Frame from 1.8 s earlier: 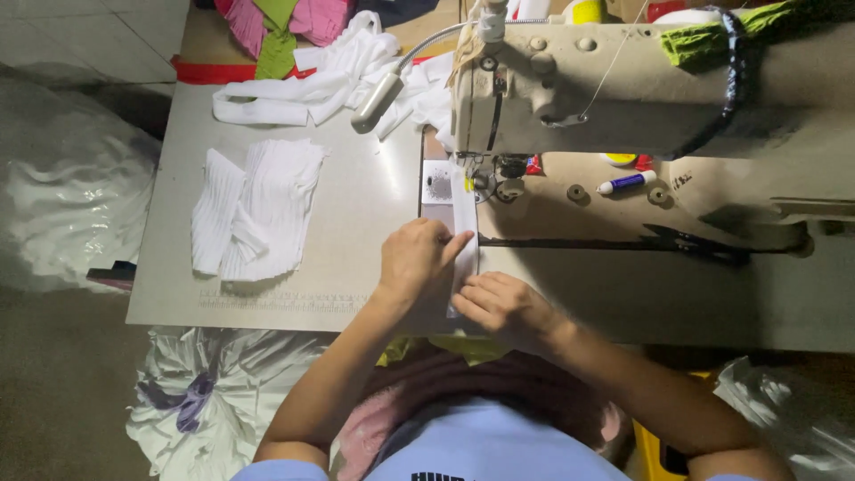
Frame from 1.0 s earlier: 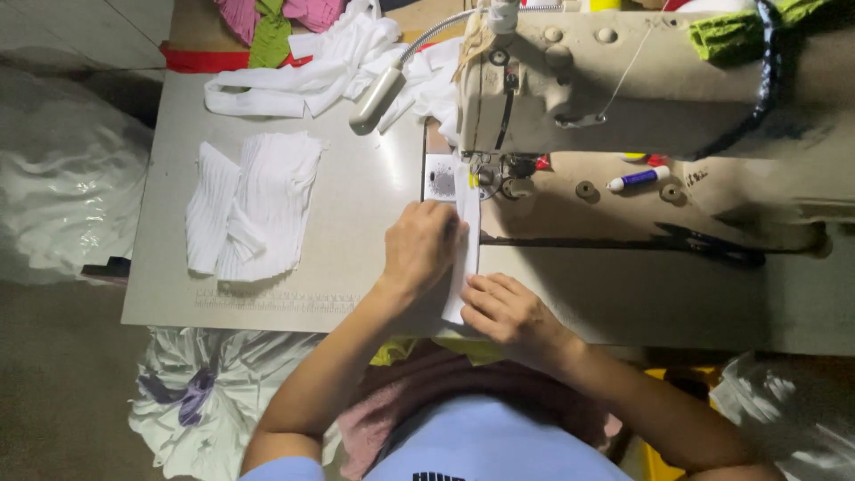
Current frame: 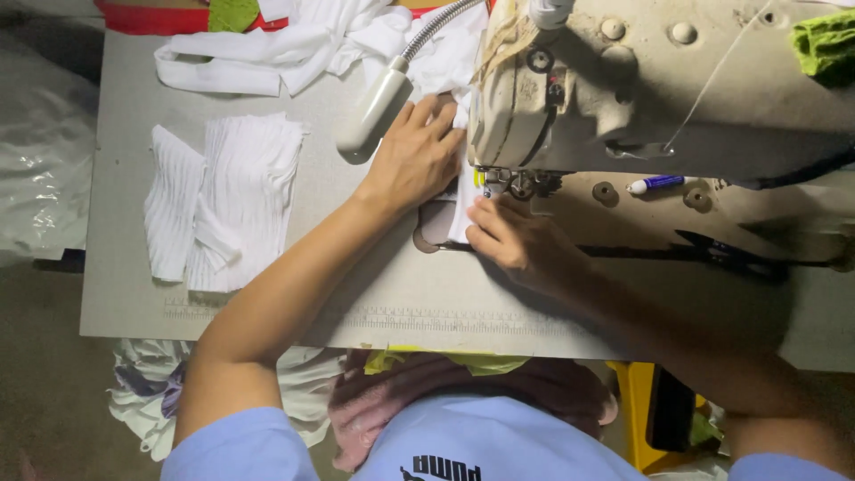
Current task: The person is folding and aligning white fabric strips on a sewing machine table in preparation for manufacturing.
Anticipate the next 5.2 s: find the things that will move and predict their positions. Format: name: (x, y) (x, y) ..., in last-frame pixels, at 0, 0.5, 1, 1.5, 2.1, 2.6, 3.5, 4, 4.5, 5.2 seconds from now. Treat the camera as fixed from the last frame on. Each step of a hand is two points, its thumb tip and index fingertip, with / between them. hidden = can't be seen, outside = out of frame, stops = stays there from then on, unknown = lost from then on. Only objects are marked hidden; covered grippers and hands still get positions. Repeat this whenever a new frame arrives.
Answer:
white ribbed fabric strip: (465, 171) (457, 138) (451, 124) (456, 116) (450, 113) (414, 161) stops
white ribbed fabric strip: hidden hidden hidden hidden hidden hidden (146, 178) (162, 232) (437, 344) (478, 274)
left hand: (457, 146)/(458, 135) (466, 221)/(464, 216) (455, 210)/(469, 194) (454, 204)/(478, 187) (457, 174)/(472, 166) (257, 116)/(245, 93) (65, 121)/(98, 155) (174, 120)/(142, 166) (404, 362)/(408, 332) (419, 287)/(425, 288)
right hand: (470, 236)/(469, 232) (484, 223)/(473, 217) (504, 208)/(483, 190) unknown

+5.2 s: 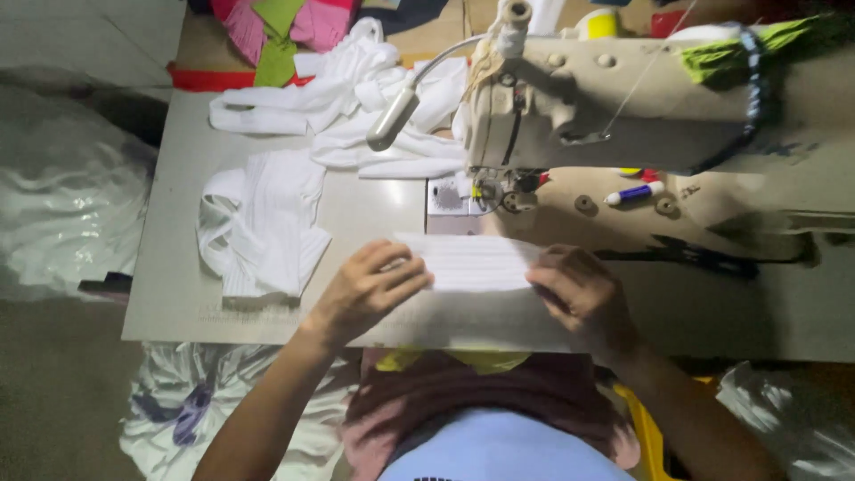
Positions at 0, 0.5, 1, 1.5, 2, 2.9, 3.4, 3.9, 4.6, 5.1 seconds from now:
white ribbed fabric strip: (473, 263) (474, 281) (471, 282) (473, 288) (466, 285) (461, 294) (456, 293) (454, 288) (455, 262) (454, 261)
stack of white ribbed fabric pieces: (265, 224) (265, 224) (347, 209) (336, 211) stops
left hand: (422, 275)/(427, 276) (296, 206)/(238, 184) (375, 223)/(335, 177) (415, 281)/(415, 276) (410, 283)/(399, 272) (458, 226)/(455, 224) (459, 226)/(440, 230) (447, 222)/(443, 225) (458, 216)/(465, 207) (458, 213)/(465, 206)
right hand: (534, 286)/(526, 277) (532, 292)/(533, 287) (530, 294)/(531, 286) (531, 294)/(534, 289) (533, 288)/(538, 281) (466, 287)/(457, 266) (454, 277)/(452, 254) (451, 265)/(451, 247) (464, 241)/(468, 209) (463, 234)/(466, 206)

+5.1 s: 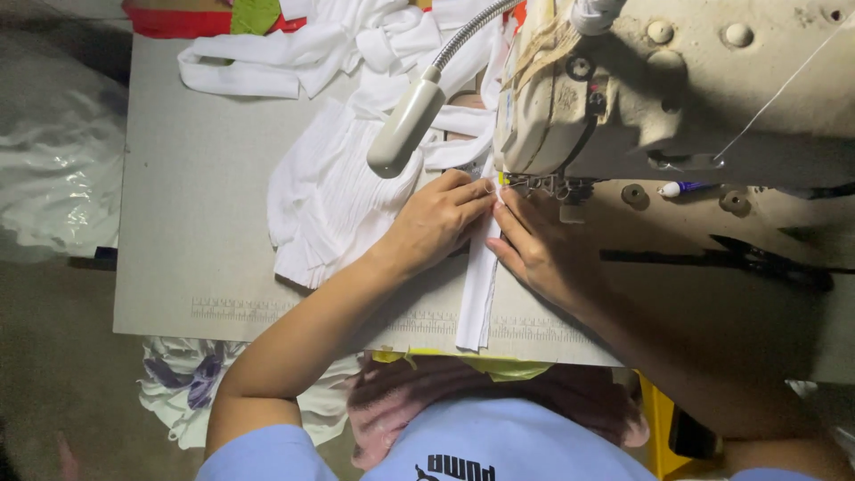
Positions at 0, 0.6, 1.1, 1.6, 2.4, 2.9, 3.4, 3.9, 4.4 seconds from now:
white ribbed fabric strip: (480, 267) (480, 262) (483, 263) (493, 252) (492, 268) (496, 264) stops
left hand: (486, 211)/(494, 201) (489, 220)/(503, 202) (492, 214)/(507, 193) (495, 332)/(488, 321) (484, 341)/(476, 345) (487, 345)/(485, 340) (499, 354)/(494, 351) (496, 342)/(499, 342) (485, 258)/(459, 261)
right hand: (491, 237)/(497, 203) (626, 262)/(643, 249) (817, 250)/outside (703, 291)/(705, 284) (503, 377)/(503, 366) (502, 375)/(499, 353) (506, 373)/(505, 350) (505, 373)/(504, 352) (498, 325)/(496, 296)

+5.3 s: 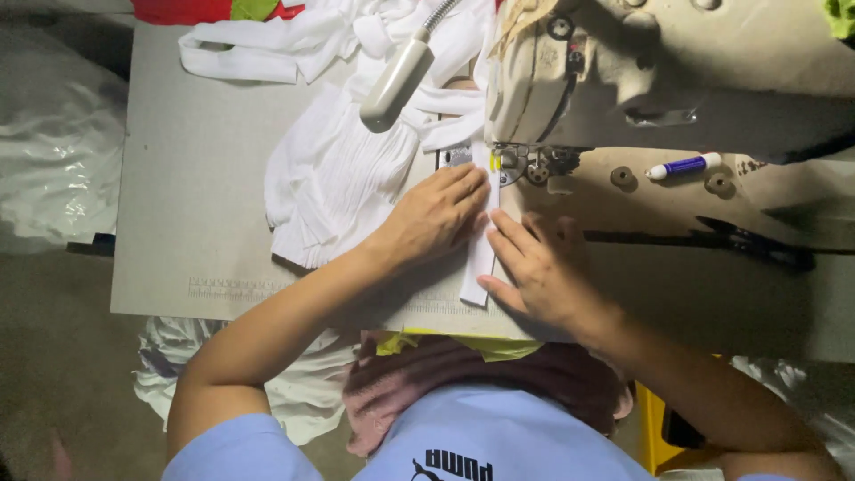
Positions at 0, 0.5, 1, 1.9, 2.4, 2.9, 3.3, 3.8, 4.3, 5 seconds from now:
white ribbed fabric strip: (481, 224) (485, 170) (482, 149) (483, 130) (476, 117) (476, 103) (476, 105) stops
white ribbed fabric strip: hidden hidden hidden hidden hidden hidden hidden (305, 159) (474, 317) (482, 277)
left hand: (488, 211)/(491, 186) (482, 136)/(482, 109) (486, 190)/(488, 186) (489, 205)/(482, 203) (491, 187)/(478, 176) (494, 178)/(484, 169) (491, 175)/(496, 155) (298, 142)/(293, 150) (467, 320)/(482, 315) (413, 273)/(434, 259)
right hand: (481, 279)/(491, 233) (490, 222)/(500, 183) (499, 204)/(503, 193) (514, 220)/(496, 205) (523, 204)/(511, 198) (849, 235)/outside (838, 246)/(854, 215) (790, 256)/(811, 228) (462, 328)/(494, 262) (548, 285)/(565, 278)

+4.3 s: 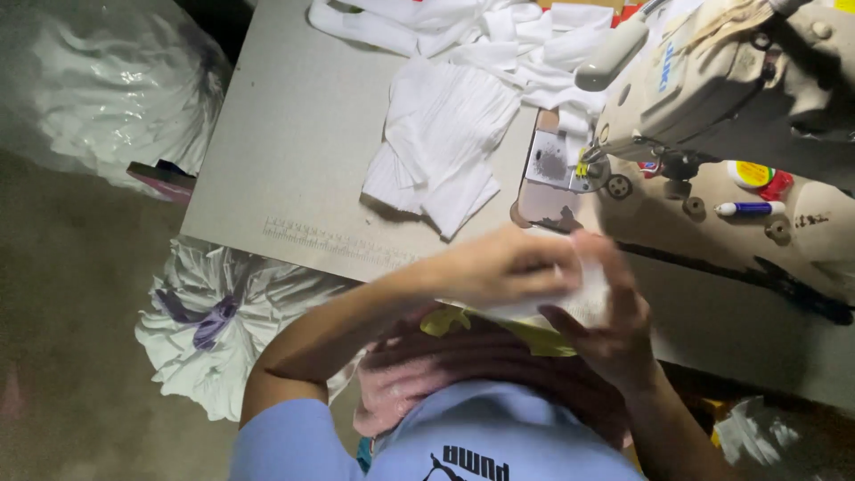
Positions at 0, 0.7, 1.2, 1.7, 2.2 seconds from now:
white ribbed fabric strip: (568, 287) (547, 267) (563, 286) (545, 280) (547, 278)
left hand: (570, 285)/(582, 283) (487, 249)/(509, 239) (496, 282)/(503, 280) (486, 270)/(479, 264) (490, 255)/(472, 246)
right hand: (540, 301)/(598, 239) (602, 288)/(622, 283) (621, 322)/(615, 310) (610, 300)/(613, 294) (607, 300)/(614, 276)

